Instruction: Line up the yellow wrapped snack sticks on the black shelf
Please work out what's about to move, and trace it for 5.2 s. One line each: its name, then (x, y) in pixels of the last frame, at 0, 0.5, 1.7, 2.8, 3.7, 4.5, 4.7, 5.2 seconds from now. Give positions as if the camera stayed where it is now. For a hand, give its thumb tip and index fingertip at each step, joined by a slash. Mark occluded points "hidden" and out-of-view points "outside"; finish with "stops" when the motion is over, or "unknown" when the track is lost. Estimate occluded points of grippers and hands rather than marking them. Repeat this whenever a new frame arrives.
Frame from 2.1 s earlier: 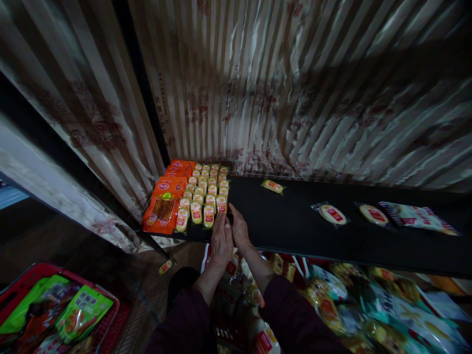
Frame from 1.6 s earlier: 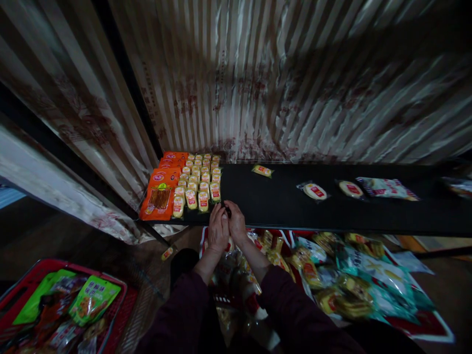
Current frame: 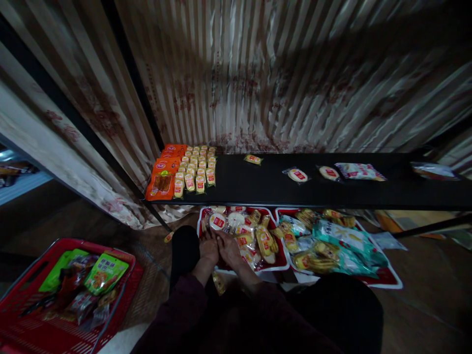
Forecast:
yellow wrapped snack stick with red label: hidden (216, 236) (225, 231) (222, 231) (221, 228) stops
right hand: (220, 239)/(214, 232) (225, 233)/(220, 230) (229, 230)/(229, 225) (229, 231)/(230, 225) (226, 232)/(224, 227) stops

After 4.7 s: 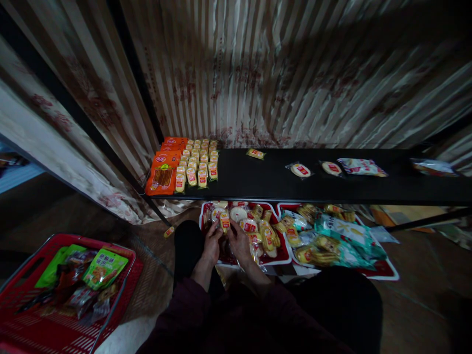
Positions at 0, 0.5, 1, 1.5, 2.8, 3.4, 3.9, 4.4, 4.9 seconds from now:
yellow wrapped snack stick with red label: (225, 223) (225, 222) (226, 217) (225, 206) (220, 184) (217, 178) stops
left hand: (222, 229)/(218, 221) (221, 228)/(218, 220) (222, 223)/(220, 216) (222, 215)/(220, 206) (215, 196)/(217, 186) (214, 191)/(215, 180) stops
right hand: (229, 229)/(227, 220) (229, 228)/(229, 218) (230, 223)/(229, 214) (229, 213)/(228, 204) (223, 189)/(223, 182) (219, 183)/(220, 176) stops

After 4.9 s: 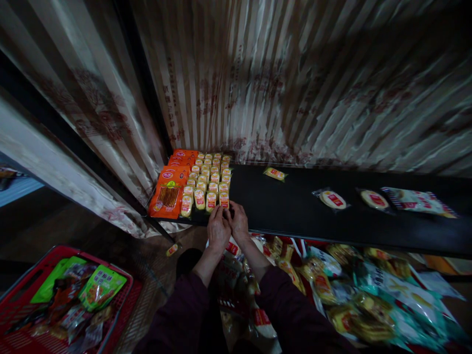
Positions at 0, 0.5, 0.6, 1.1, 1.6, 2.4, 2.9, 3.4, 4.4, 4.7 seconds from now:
left hand: (221, 218)/(223, 207) (221, 218)/(223, 206) (220, 218)/(223, 207) (230, 236)/(236, 226) (255, 277)/(262, 268) (256, 315)/(260, 285) (267, 298)/(263, 267) (258, 280)/(254, 258) (244, 263)/(241, 259) (243, 268)/(244, 262)
right hand: (228, 209)/(227, 202) (227, 209)/(227, 203) (227, 210)/(227, 203) (243, 234)/(240, 223) (276, 269)/(271, 255) (275, 290)/(277, 274) (272, 257)/(272, 245) (266, 255)/(264, 246) (258, 260)/(254, 247) (258, 259)/(256, 250)

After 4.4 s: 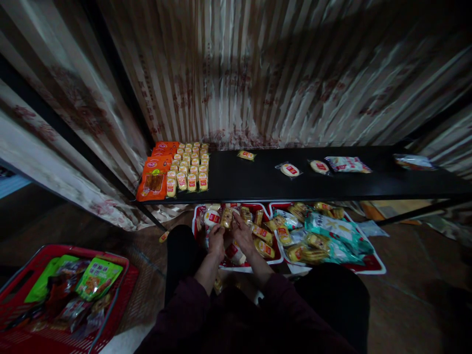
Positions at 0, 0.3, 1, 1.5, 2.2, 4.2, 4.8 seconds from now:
yellow wrapped snack stick with red label: (227, 218) (227, 220) (230, 227) (228, 225) (224, 227) (221, 221) (222, 216)
left hand: (224, 226)/(222, 225) (223, 230)/(224, 226) (220, 234)/(223, 226) (220, 229)/(219, 221) (216, 231)/(214, 223) (217, 225)/(217, 220) (221, 222)/(220, 218)
right hand: (234, 221)/(232, 213) (233, 218)/(232, 214) (238, 224)/(239, 225) (236, 227)/(237, 220) (233, 225)/(234, 222) (226, 224)/(227, 221) (224, 223)/(225, 216)

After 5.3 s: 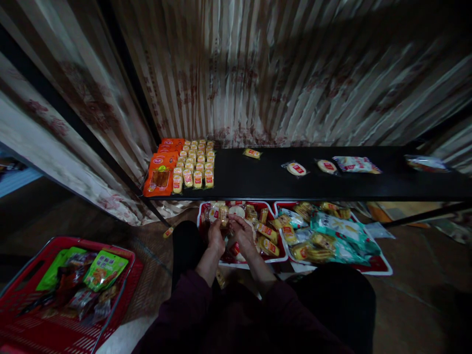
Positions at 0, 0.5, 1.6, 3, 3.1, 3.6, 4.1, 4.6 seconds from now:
yellow wrapped snack stick with red label: (223, 215) (224, 213) (230, 169) (221, 146) stops

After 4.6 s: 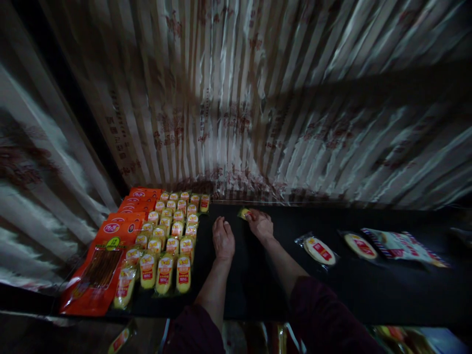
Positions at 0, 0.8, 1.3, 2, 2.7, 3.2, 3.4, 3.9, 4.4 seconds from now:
yellow wrapped snack stick with red label: (248, 214) (240, 263) (238, 313) (233, 313) (228, 296) (222, 280) (221, 271) (216, 246) (212, 230)
left hand: (223, 222)/(224, 216) (245, 289)/(243, 267) (235, 328)/(232, 304) (235, 322)/(228, 303) (224, 307)/(223, 289) (217, 293)/(218, 276) (216, 285)/(218, 267) (214, 261)/(214, 247) (211, 245)/(212, 235)
right hand: (248, 215)/(247, 211) (246, 272)/(240, 259) (245, 329)/(241, 304) (236, 334)/(240, 303) (230, 311)/(231, 290) (224, 289)/(227, 279) (224, 281)/(226, 272) (218, 255)/(221, 247) (213, 241)/(217, 232)

